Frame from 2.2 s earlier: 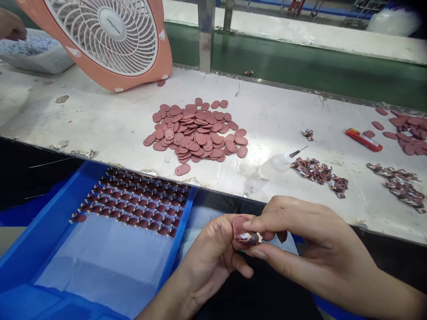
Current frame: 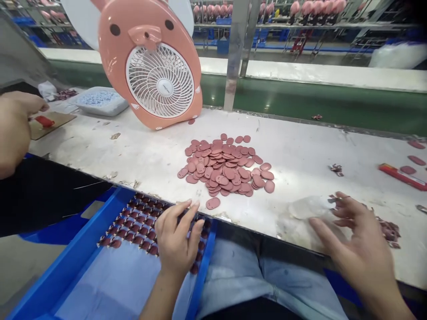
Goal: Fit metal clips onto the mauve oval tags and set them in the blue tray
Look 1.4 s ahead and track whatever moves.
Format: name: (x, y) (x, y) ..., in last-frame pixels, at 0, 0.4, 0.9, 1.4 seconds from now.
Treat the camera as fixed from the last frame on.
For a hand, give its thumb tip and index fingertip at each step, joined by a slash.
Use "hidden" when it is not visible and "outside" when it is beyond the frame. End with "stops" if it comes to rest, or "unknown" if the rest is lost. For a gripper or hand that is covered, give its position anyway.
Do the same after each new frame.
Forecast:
clear glue bottle with needle tip: (310, 208) (340, 223) (334, 252) (342, 283)
mauve oval tag: (213, 204) (215, 203) (282, 259) (297, 291)
left hand: (192, 217)/(192, 205) (217, 207)/(216, 210) (286, 253)/(273, 254) (306, 306)/(286, 283)
right hand: (305, 219)/(318, 201) (320, 227)/(315, 211) (301, 264)/(305, 245) (300, 272)/(309, 266)

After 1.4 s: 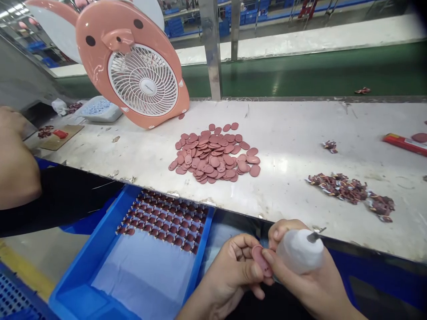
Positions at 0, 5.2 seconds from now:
clear glue bottle with needle tip: (299, 252) (293, 183)
mauve oval tag: (261, 260) (250, 242)
left hand: (262, 270)/(259, 255) (245, 251)/(254, 233)

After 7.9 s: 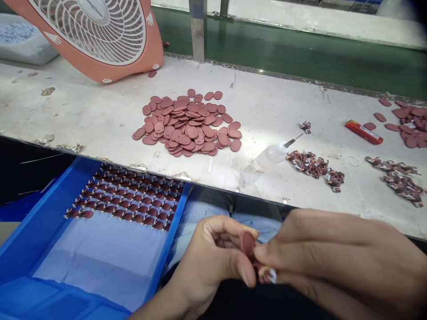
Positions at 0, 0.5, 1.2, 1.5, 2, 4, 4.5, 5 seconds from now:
mauve oval tag: (248, 247) (250, 263) (242, 244) (230, 228) (222, 222) hidden (89, 223) (92, 218)
small brown and silver clip: (266, 274) (276, 309) (257, 268) (237, 233) (226, 222) hidden (82, 226) (86, 216)
left hand: (264, 271)/(251, 241) (278, 311)/(253, 255) (255, 272)/(246, 241) (224, 232)/(235, 228) (206, 219)/(224, 233) unknown
right hand: (274, 270)/(238, 257) (281, 281)/(259, 300) (276, 275)/(249, 264) (257, 245)/(243, 223) (246, 231)/(230, 216) unknown

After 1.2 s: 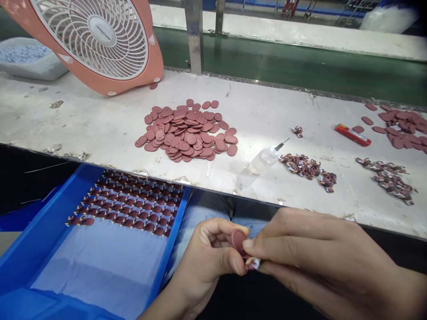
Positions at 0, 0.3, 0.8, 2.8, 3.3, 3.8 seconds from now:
mauve oval tag: (240, 243) (228, 229) (220, 223) hidden (90, 231) (94, 225)
small brown and silver clip: (252, 263) (234, 232) (224, 223) hidden (83, 233) (88, 223)
left hand: (249, 264)/(242, 239) (221, 230)/(232, 228) (205, 218)/(222, 232) unknown
right hand: (269, 268)/(242, 256) (251, 241)/(237, 220) (241, 228)/(226, 214) unknown

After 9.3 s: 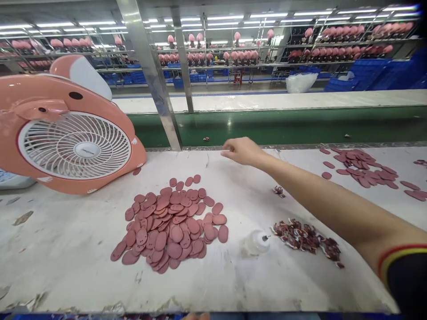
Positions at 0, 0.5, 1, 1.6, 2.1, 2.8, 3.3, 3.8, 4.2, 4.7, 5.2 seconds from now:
small brown and silver clip: (206, 140) (227, 171) outside hidden hidden hidden hidden hidden outside outside hidden
right hand: (223, 153)/(225, 150) (216, 136)/(219, 134) (328, 305)/(316, 287) unknown

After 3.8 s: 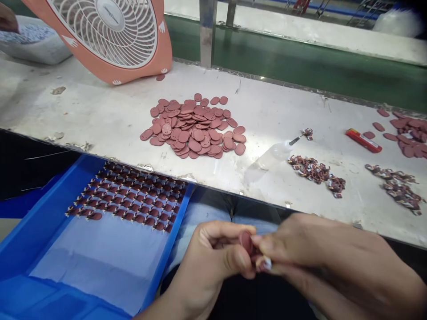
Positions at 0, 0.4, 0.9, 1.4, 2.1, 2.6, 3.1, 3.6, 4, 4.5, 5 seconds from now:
mauve oval tag: (247, 244) (239, 236) (240, 239) (239, 245) (228, 230) (231, 207) (184, 200) (88, 226) (94, 223) stops
small brown and silver clip: (263, 263) (249, 245) (248, 246) (248, 250) (233, 227) (238, 219) (194, 211) (96, 230) (99, 227) (95, 225) (88, 219)
left hand: (254, 253)/(255, 237) (244, 233)/(246, 226) (244, 235)/(248, 227) (239, 241)/(247, 230) (218, 218)/(232, 228) (212, 208)/(233, 205) (187, 206)/(188, 212) (97, 226)/(93, 226) (103, 223)/(97, 223) unknown
right hand: (270, 257)/(263, 265) (262, 246)/(253, 249) (261, 248)/(250, 251) (261, 260)/(249, 260) (248, 236)/(236, 222) (242, 219)/(236, 213) (201, 231)/(194, 226) (228, 239)/(219, 238) (232, 235)/(222, 233) (264, 204)/(261, 194) (259, 162)/(273, 169)

